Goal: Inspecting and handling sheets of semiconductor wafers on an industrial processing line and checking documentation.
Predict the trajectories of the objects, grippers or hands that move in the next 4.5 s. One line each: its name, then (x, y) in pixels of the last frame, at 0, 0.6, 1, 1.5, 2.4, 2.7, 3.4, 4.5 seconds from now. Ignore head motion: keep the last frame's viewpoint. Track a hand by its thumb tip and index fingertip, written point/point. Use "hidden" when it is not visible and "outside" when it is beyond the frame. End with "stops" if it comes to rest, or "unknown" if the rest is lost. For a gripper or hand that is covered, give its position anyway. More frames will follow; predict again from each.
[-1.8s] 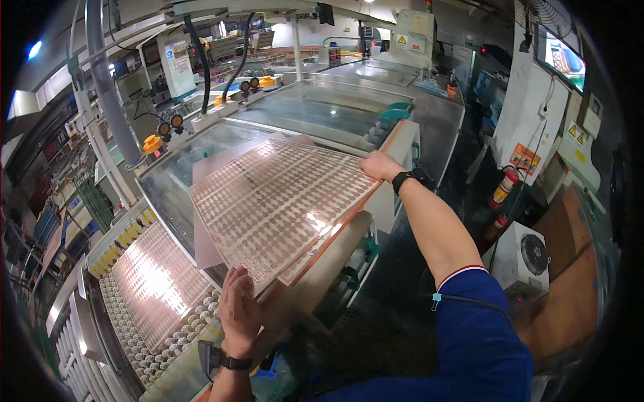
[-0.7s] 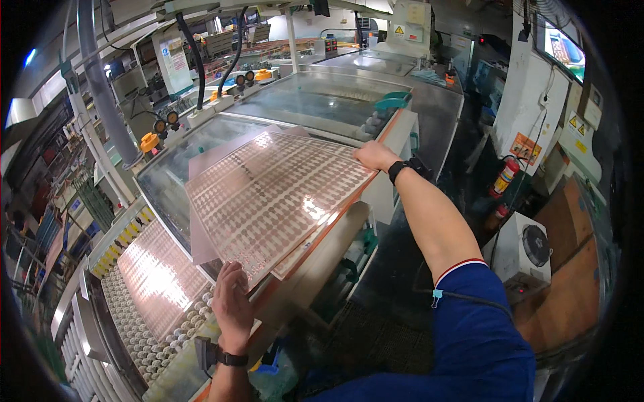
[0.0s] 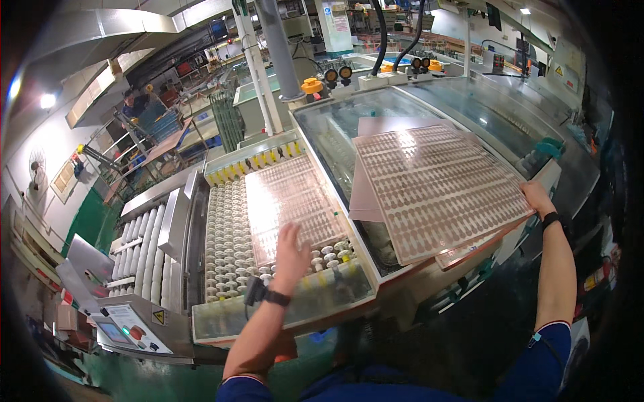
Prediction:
copper patterned panel: (438, 189) (428, 193) (445, 189) (436, 193) (395, 205) (280, 208) (242, 236) hidden
copper patterned panel: hidden hidden hidden hidden (484, 180) (441, 189) (442, 192) (479, 207)
left hand: (308, 244)/(300, 228) (280, 254)/(274, 247) (375, 240)/(382, 237) (345, 242)/(348, 240) (314, 241)/(317, 230) (212, 256)/(217, 249) (198, 275)/(202, 272) (420, 347)/(425, 343)
right hand: (523, 191)/(522, 191) (516, 193)/(514, 192) (512, 194)/(510, 193) (506, 189)/(507, 190) (518, 187)/(520, 196) (519, 182)/(524, 192) (523, 187)/(527, 195) (471, 312)/(478, 305)

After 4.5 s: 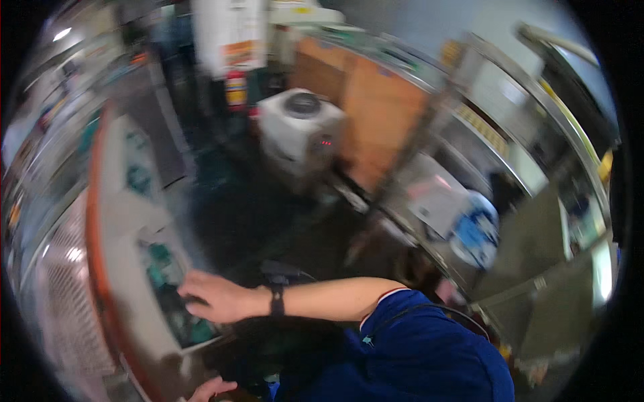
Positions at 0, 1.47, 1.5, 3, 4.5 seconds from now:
pink document in plastic sleeve: (428, 189) (465, 151) (464, 147) (450, 209) (480, 186)
white document in plastic sleeve: (441, 206) (460, 186) (461, 182) (438, 217) (455, 184)
left hand: outside/(222, 386) (406, 235)/(403, 237) (406, 233)/(401, 234) (374, 229)/(370, 203) (364, 221)/(357, 200)
right hand: (192, 299)/(185, 286) (474, 189)/(475, 186) (477, 187)/(477, 184) (476, 197)/(467, 185) (496, 176)/(492, 165)

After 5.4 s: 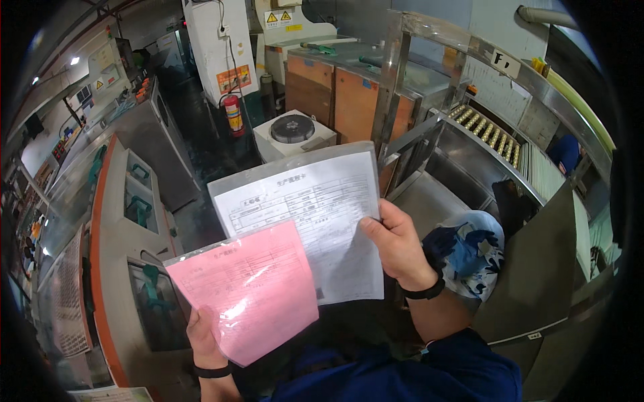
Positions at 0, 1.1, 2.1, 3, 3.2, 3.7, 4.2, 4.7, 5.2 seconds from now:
copper patterned panel: (70, 296) (70, 296) (70, 296) (70, 296) (70, 296) (70, 296) (74, 317) (79, 345) hidden
copper patterned panel: hidden hidden hidden hidden hidden hidden hidden (65, 270) (76, 313)
pink document in plastic sleeve: (250, 289) (198, 289) (258, 307) (386, 244) (440, 231) hidden hidden hidden hidden
white document in plastic sleeve: (312, 223) (291, 240) (325, 225) (423, 232) hidden hidden hidden hidden hidden
left hand: (203, 307)/(211, 283) (155, 313)/(163, 289) (213, 265)/(228, 251) (364, 227)/(364, 232) (364, 248)/(360, 249) (98, 385)/(106, 389) (87, 361)/(97, 361) outside unknown
right hand: (364, 219)/(352, 205) (347, 223)/(332, 215) (372, 213)/(358, 204) (416, 240)/(415, 239) (451, 225)/(452, 226) (392, 236)/(392, 231) (101, 259)/(102, 259) (63, 248)/(65, 236) (65, 250)/(70, 240)

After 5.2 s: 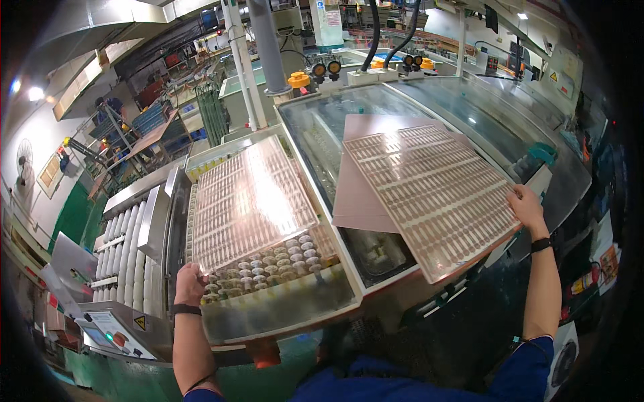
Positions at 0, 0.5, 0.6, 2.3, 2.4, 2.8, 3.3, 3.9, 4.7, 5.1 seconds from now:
copper patterned panel: (250, 204) (262, 212) (259, 213) (262, 202) stops
copper patterned panel: (435, 193) (432, 196) (427, 194) (485, 181) (481, 179) (470, 180) (467, 177) (459, 175) (423, 192) (363, 201)
left hand: (200, 263)/(202, 262) (214, 257)/(216, 257) (213, 262)/(212, 264) (418, 244)/(414, 240) (401, 230)/(401, 228) (353, 218)/(361, 221) (346, 213)/(354, 216) (342, 222)/(350, 221) (357, 246)/(359, 238) (273, 238)/(276, 230)
right hand: (512, 194)/(515, 194) (516, 198)/(521, 192) (512, 196)/(517, 191) (497, 181)/(499, 190) (499, 181)/(499, 188) (503, 186)/(501, 187) (499, 188)/(497, 190) (497, 187)/(497, 190) (507, 191)/(508, 195) (511, 189)/(514, 197)

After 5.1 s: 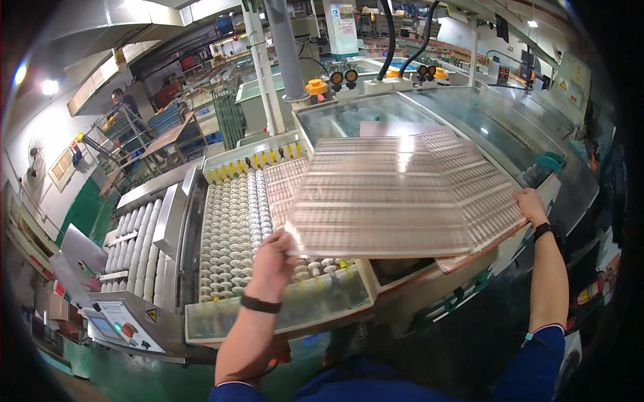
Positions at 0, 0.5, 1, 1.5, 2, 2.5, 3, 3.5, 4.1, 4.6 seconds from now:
copper patterned panel: (380, 199) (239, 225) (239, 234) (245, 227) (256, 221) (280, 221) stops
copper patterned panel: (478, 186) (443, 193) (443, 194) (445, 194) (448, 194) (437, 197) (445, 192) (446, 190) (448, 193) (439, 194)
left hand: (291, 235)/(294, 227) (190, 267)/(194, 262) (186, 279)/(187, 279) (253, 275)/(234, 255) (261, 272)/(244, 255) (403, 255)/(410, 226) (429, 260)/(440, 239) (426, 246)/(437, 236) (412, 247)/(420, 239) (393, 272)/(400, 241)
right hand: (519, 193)/(521, 201) (519, 188)/(520, 197) (518, 190)/(520, 197) (519, 190)/(521, 199) (520, 192)/(521, 200) (514, 192)/(518, 197) (510, 188)/(512, 193) (510, 192)/(511, 193) (512, 183)/(521, 193) (522, 197)/(521, 195)

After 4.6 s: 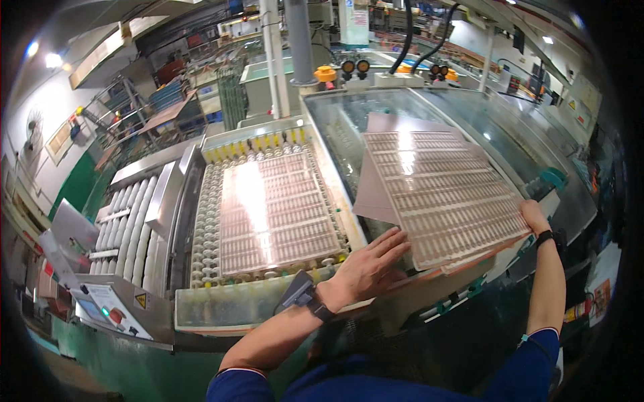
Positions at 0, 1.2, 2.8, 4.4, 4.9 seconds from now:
copper patterned panel: (443, 196) (443, 193) (433, 199) (458, 177) (445, 196)
left hand: (396, 272)/(406, 242) (400, 255)/(394, 241) (415, 237)/(415, 238) (403, 226)/(400, 211) (374, 232)/(374, 233)
right hand: (522, 207)/(521, 206) (523, 208)/(523, 210) (569, 241)/(562, 232) (509, 196)/(506, 198) (514, 212)/(515, 215)

